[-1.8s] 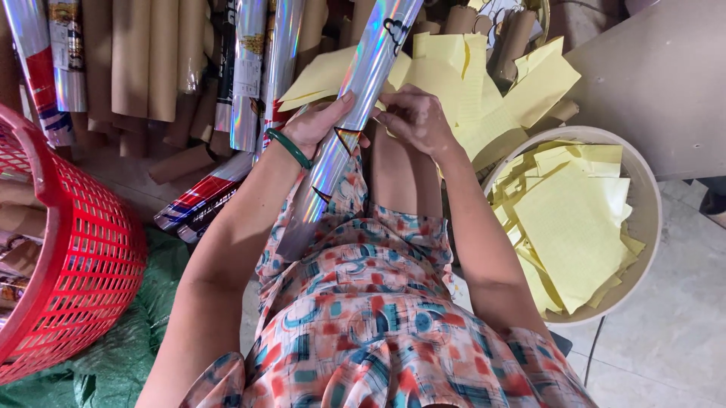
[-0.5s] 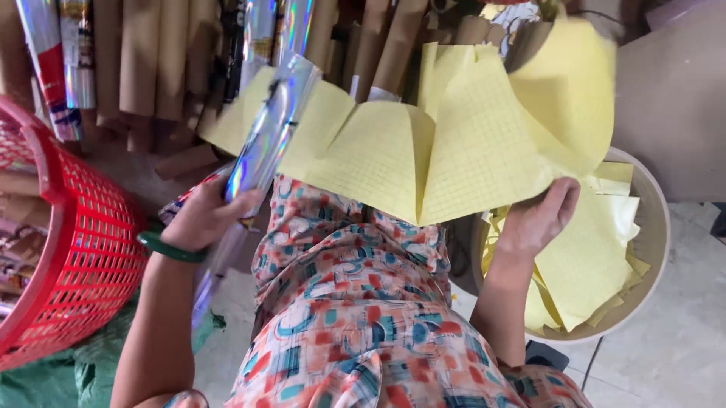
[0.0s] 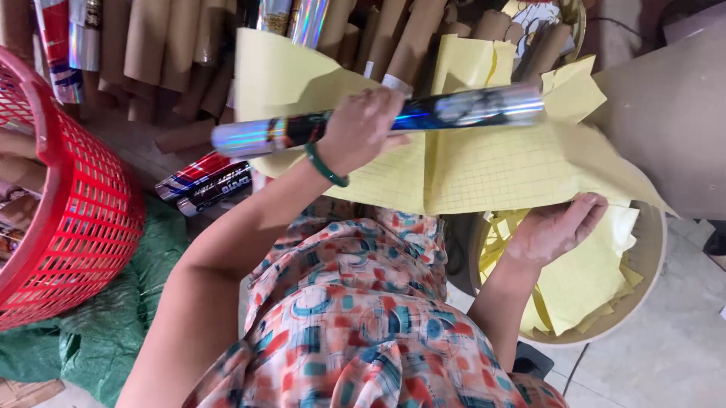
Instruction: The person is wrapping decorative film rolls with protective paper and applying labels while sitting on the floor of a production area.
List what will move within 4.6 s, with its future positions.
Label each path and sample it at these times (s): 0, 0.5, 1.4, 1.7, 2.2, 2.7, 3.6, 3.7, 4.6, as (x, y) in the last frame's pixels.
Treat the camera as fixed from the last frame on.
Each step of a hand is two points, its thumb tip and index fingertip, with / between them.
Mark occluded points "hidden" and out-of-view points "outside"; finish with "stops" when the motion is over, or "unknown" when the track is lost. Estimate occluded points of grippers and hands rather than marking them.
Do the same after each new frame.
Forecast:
holographic film roll: (380, 120) (306, 160) (284, 167) (282, 178) (281, 174) (282, 174) (284, 171) (280, 168) (320, 144)
long yellow paper sheet: (391, 153) (345, 145) (313, 163) (309, 170) (305, 167) (306, 165) (305, 168) (303, 162) (348, 144)
left hand: (407, 146)/(395, 98) (351, 172)/(345, 132) (329, 177)/(321, 137) (317, 184)/(313, 149) (321, 184)/(309, 147) (323, 184)/(309, 148) (323, 182)/(306, 141) (324, 182)/(304, 139) (349, 156)/(320, 121)
right hand: (592, 196)/(597, 185) (537, 172)/(541, 184) (401, 123)/(399, 96) (445, 158)/(460, 137) (428, 132)/(429, 128) (429, 123)/(435, 101) (474, 125)/(467, 142) (468, 123)/(463, 134) (506, 149)/(516, 147)

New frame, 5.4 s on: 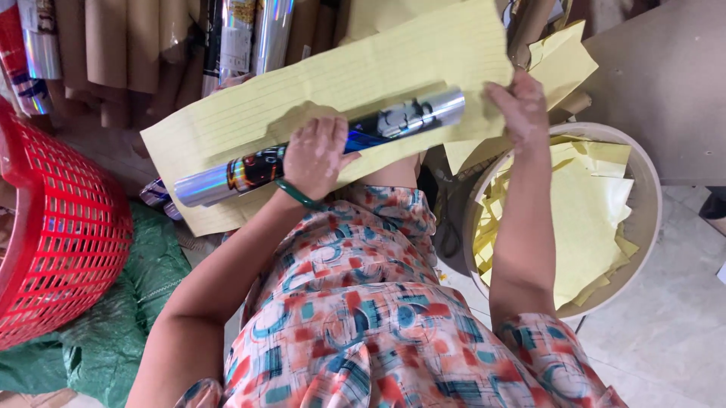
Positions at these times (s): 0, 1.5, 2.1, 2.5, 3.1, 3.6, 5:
holographic film roll: (321, 147) (336, 158) (353, 166) (392, 156) (380, 145) (370, 131) (375, 135)
long yellow paper sheet: (329, 119) (359, 125) (368, 127) (401, 128) (411, 120) (402, 113) (374, 113)
left hand: (356, 158)/(335, 117) (350, 165)/(365, 130) (363, 179)/(376, 138) (359, 149)/(364, 121) (287, 136)/(302, 115) (255, 104)/(248, 68) (366, 141)/(361, 117)
right hand: (487, 84)/(490, 71) (438, 159)/(446, 123) (409, 177)/(412, 169) (447, 178)/(452, 175) (444, 172)/(452, 167) (450, 170)/(461, 168) (438, 160)/(452, 150)

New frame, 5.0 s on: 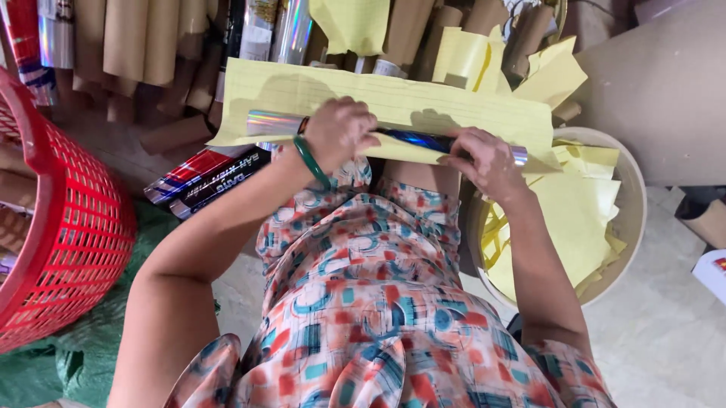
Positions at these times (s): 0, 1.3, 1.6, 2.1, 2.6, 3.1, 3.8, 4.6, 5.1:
long yellow paper sheet: (386, 116) (401, 135) (402, 138) (409, 124) (381, 9) (435, 10) (373, 35) (407, 38) (399, 49)
left hand: (376, 143)/(371, 120) (319, 154)/(308, 111) (309, 167)/(293, 116) (354, 117)/(353, 98) outside outside outside unknown
right hand: (446, 163)/(459, 153) (445, 168)/(458, 132) (439, 164)/(460, 129) (435, 146)/(453, 107) (447, 116)/(471, 63) (444, 65)/(405, 52) (399, 131)/(425, 65) (469, 111)/(475, 93) (453, 87)/(461, 100)

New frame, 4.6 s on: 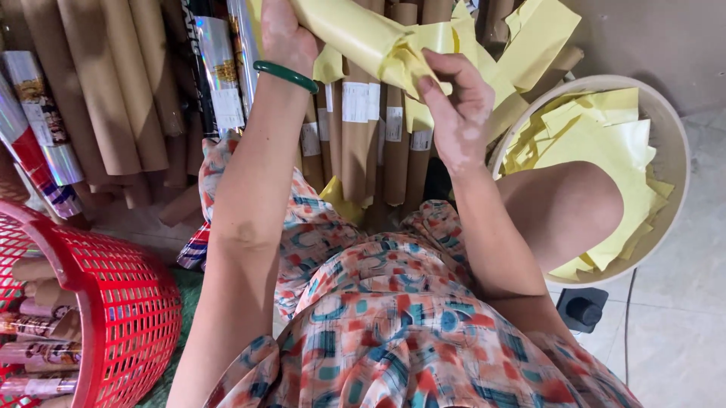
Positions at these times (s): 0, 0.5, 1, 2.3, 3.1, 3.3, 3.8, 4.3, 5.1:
long yellow paper sheet: (335, 25) (347, 31) hidden outside outside outside outside outside (397, 76)
labelled cardboard tube: (356, 102) (356, 102) (354, 94) (365, 137) (340, 125) (345, 120) (356, 107) (364, 123) (357, 110)
right hand: (425, 80)/(425, 58) (411, 54)/(424, 66) (334, 117)/(363, 76) (358, 136)/(367, 77) (324, 133)/(330, 67) (334, 114)/(345, 53) (347, 101)/(360, 16) (368, 129)/(373, 68) (418, 87)/(423, 68)

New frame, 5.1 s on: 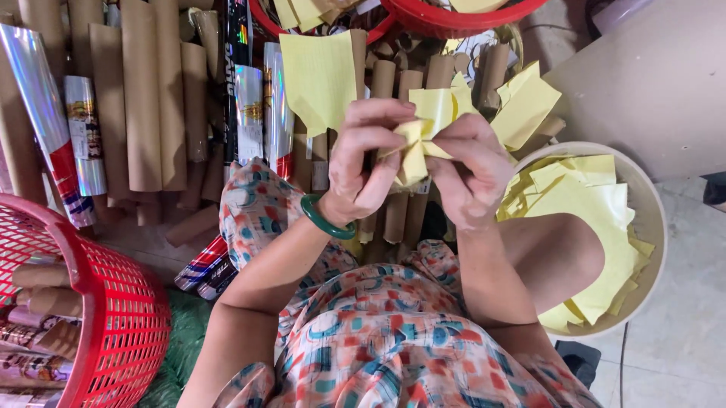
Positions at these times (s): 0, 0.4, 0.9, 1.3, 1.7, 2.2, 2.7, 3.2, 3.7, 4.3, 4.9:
long yellow paper sheet: (411, 150) (384, 154) (390, 103) hidden hidden hidden hidden hidden hidden hidden hidden
torn yellow paper piece: (319, 79) (319, 79) (319, 79) (319, 79) (310, 89) (299, 77) (281, 94) (417, 91) (459, 99) stops
labelled cardboard tube: (391, 187) (375, 186) (374, 136) (395, 87) (382, 106) (314, 109) (326, 128) stops
small yellow paper scrap: (352, 244) (352, 244) (352, 244) (352, 244) (352, 244) (352, 244) (352, 244) (352, 244) (352, 244) (352, 244) (380, 149)
left hand: (395, 148)/(397, 138) (374, 169)/(369, 155) (376, 101)/(379, 96) (413, 132)/(386, 94) (332, 132)/(324, 113) (304, 104)/(305, 84) (352, 107)/(359, 92) (383, 142)/(379, 122) (358, 161)/(354, 140) (337, 195)/(335, 196) (349, 131)/(343, 128)
right hand: (426, 157)/(431, 144) (376, 195)/(399, 155) (392, 129)/(405, 95) (441, 45)/(468, 25) (467, 46)/(492, 26) (394, 47)/(413, 16) (371, 89)/(365, 76) (443, 123)/(443, 125) (443, 113)/(435, 117) (440, 117)/(429, 122) (439, 119)/(433, 120)

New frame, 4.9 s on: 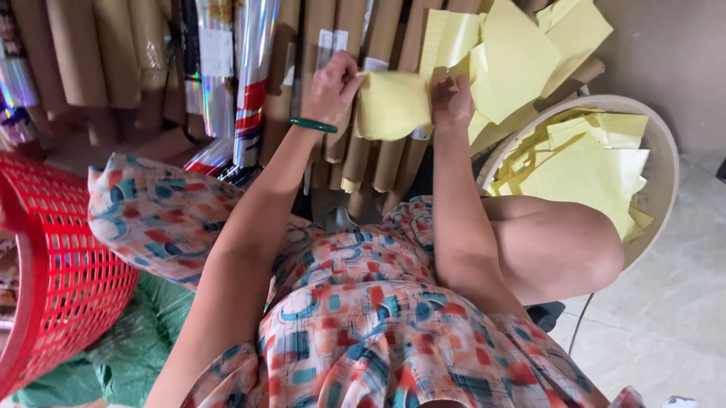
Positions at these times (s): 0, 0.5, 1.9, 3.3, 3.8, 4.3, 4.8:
torn yellow paper piece: (510, 59) (510, 59) (489, 66) (447, 13) outside outside outside
creased yellow paper scrap: (454, 45) (454, 45) (441, 64) (431, 17) outside outside outside
small yellow paper scrap: (394, 104) (435, 62) (416, 46) (416, 13) outside outside outside
left hand: (359, 75)/(352, 70) (393, 87)/(381, 80) (389, 55)/(381, 45) (407, 36)/(407, 31) (378, 14)/(373, 4) (368, 52)/(387, 17) outside
right hand: (462, 75)/(455, 75) (466, 73)/(502, 74) (434, 132)/(449, 90) (410, 90)/(413, 69) (388, 69)/(417, 32) (387, 30)/(399, 2) outside

